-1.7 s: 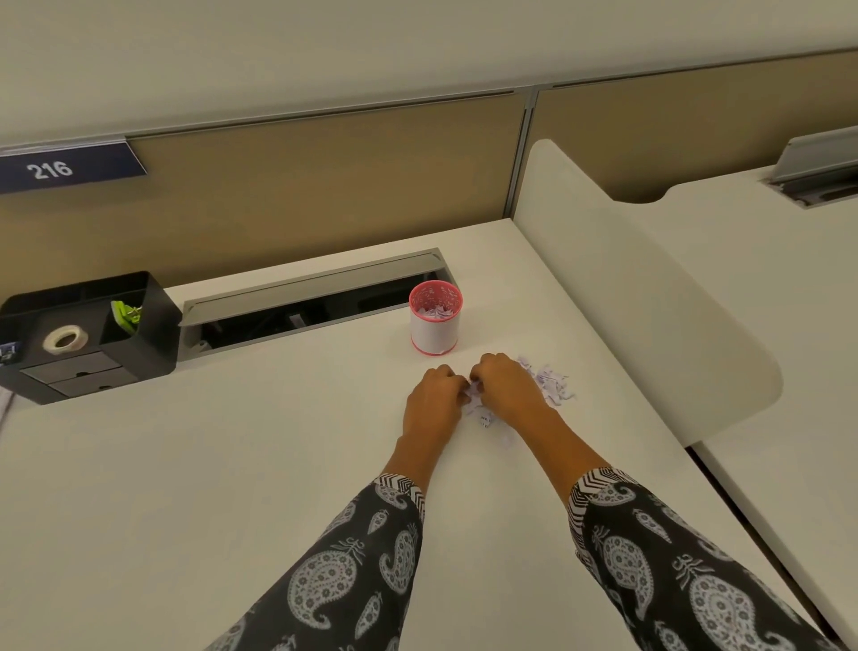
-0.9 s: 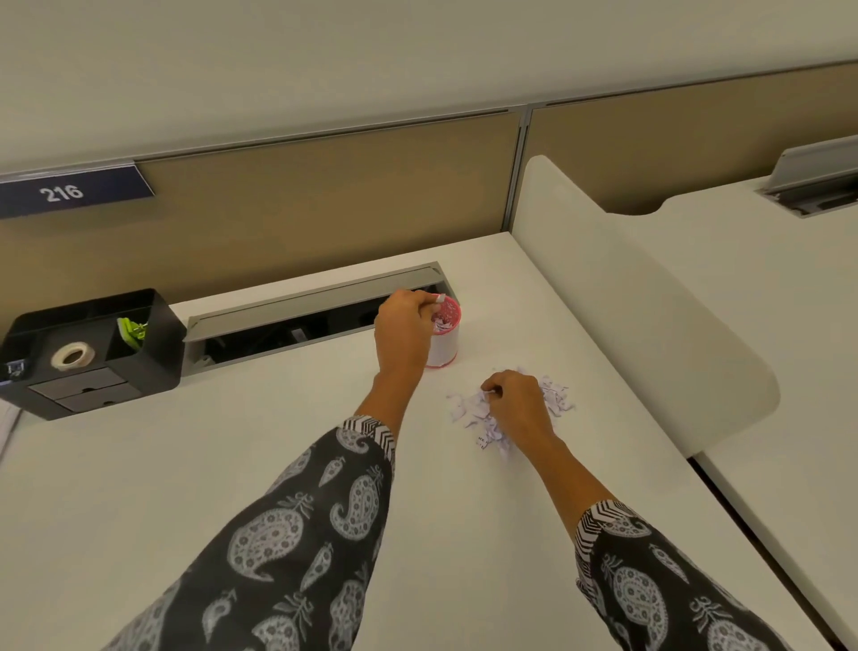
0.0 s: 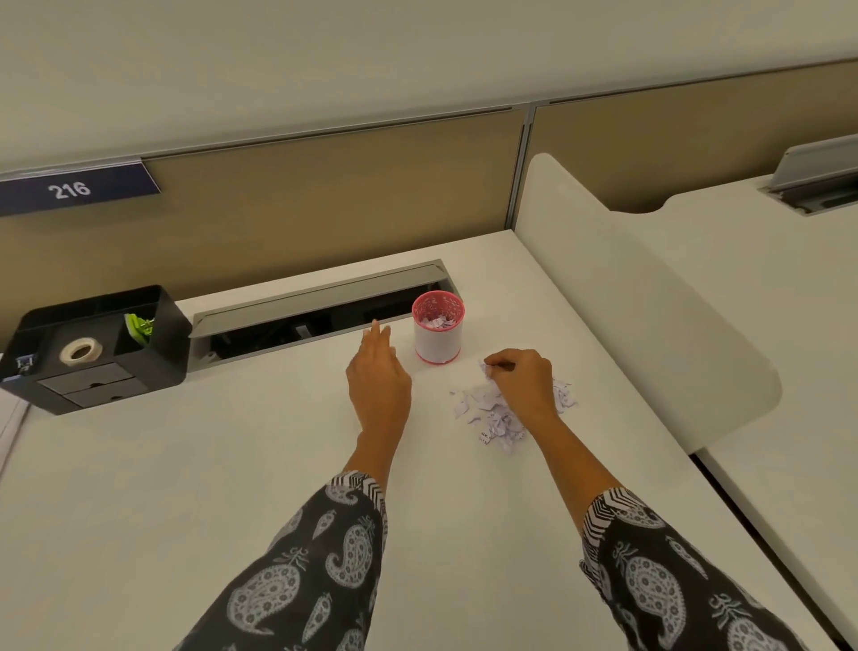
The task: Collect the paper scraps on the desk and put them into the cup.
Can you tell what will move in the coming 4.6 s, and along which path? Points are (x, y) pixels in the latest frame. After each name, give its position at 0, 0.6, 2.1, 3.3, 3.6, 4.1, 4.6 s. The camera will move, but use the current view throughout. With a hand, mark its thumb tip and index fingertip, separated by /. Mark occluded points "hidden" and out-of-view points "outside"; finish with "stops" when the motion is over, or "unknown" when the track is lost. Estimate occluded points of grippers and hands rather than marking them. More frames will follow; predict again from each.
left hand: (391, 346)/(382, 324) (414, 401)/(395, 373) (415, 405)/(395, 377) (415, 406)/(398, 378) (444, 418)/(426, 381) (507, 453)/(482, 404) (486, 416)/(486, 413)
right hand: (490, 365)/(489, 359) (445, 291)/(449, 282) (493, 450)/(479, 430) (460, 294)/(458, 291) (492, 416)/(477, 387) (508, 423)/(495, 401) (510, 415)/(500, 409)

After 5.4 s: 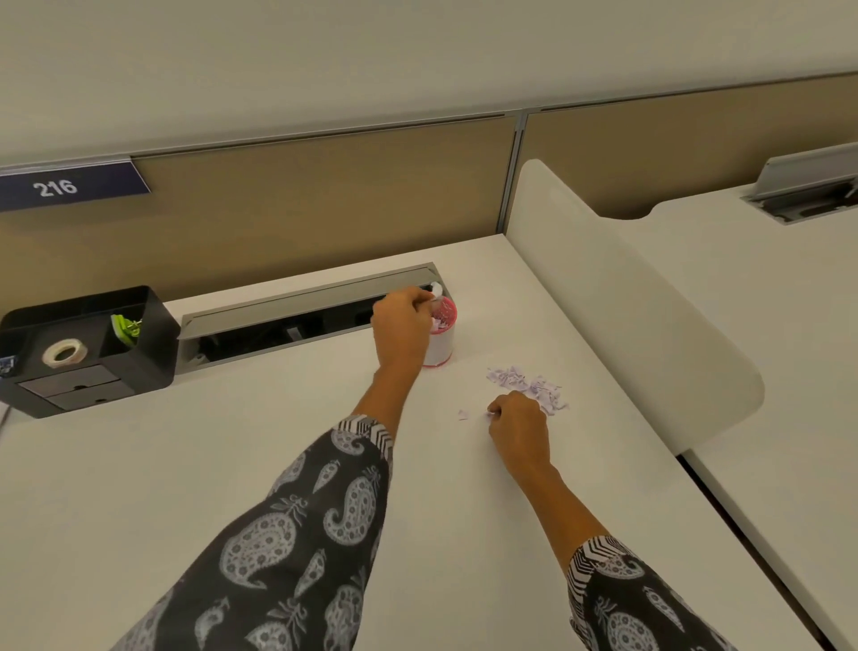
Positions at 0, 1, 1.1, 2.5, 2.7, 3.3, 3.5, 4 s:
white paper scraps: (436, 293) (432, 321) (432, 321) hidden hidden hidden hidden hidden
white paper scraps: (531, 388) (531, 388) (531, 388) (531, 388) (531, 388) (520, 390) (508, 387) (502, 381)
left hand: (425, 297)/(426, 295) (394, 317)/(397, 311) (386, 336)/(388, 326) (423, 404)/(397, 375) stops
right hand: (500, 412)/(492, 406) (501, 410)/(496, 404) (501, 406)/(495, 402) (446, 402)/(443, 392) (460, 436)/(457, 421) (504, 419)/(543, 379) (508, 424)/(515, 393) (514, 400)/(509, 394)

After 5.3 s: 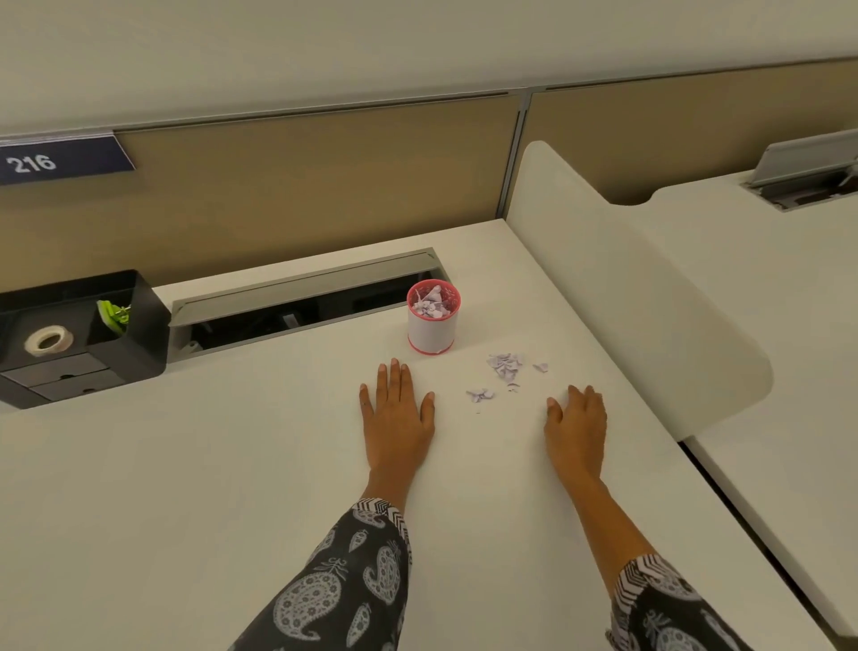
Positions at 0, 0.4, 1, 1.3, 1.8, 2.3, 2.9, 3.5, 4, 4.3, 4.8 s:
white paper scraps: (505, 368) (505, 368) (489, 365) (491, 389) (488, 333) (429, 290) (433, 302) stops
right hand: (555, 402)/(577, 389) (460, 408)/(514, 378) (481, 382)/(476, 356) (498, 416)/(487, 386) (489, 335)/(484, 324) (418, 271)/(430, 271) (484, 346)/(469, 334) (560, 400)/(552, 380) (477, 460)/(466, 420) (493, 445)/(480, 436) (471, 307)/(468, 301)

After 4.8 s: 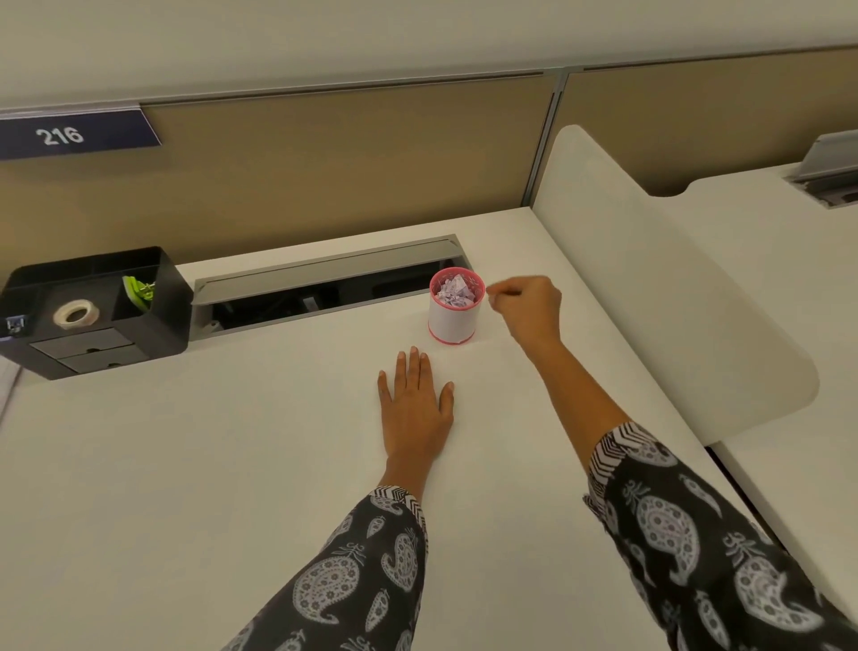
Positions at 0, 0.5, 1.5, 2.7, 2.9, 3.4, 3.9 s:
left hand: (446, 382)/(419, 351) (445, 381)/(417, 350) (446, 383)/(419, 352) (445, 383)/(419, 352) (447, 383)/(420, 352) (448, 386)/(420, 352) (418, 423)/(402, 381)
right hand: (495, 297)/(492, 291) (467, 260)/(466, 256) (589, 399)/(592, 393) (559, 336)/(552, 337) (515, 294)/(511, 297) (463, 280)/(472, 272) (467, 287)/(482, 281)

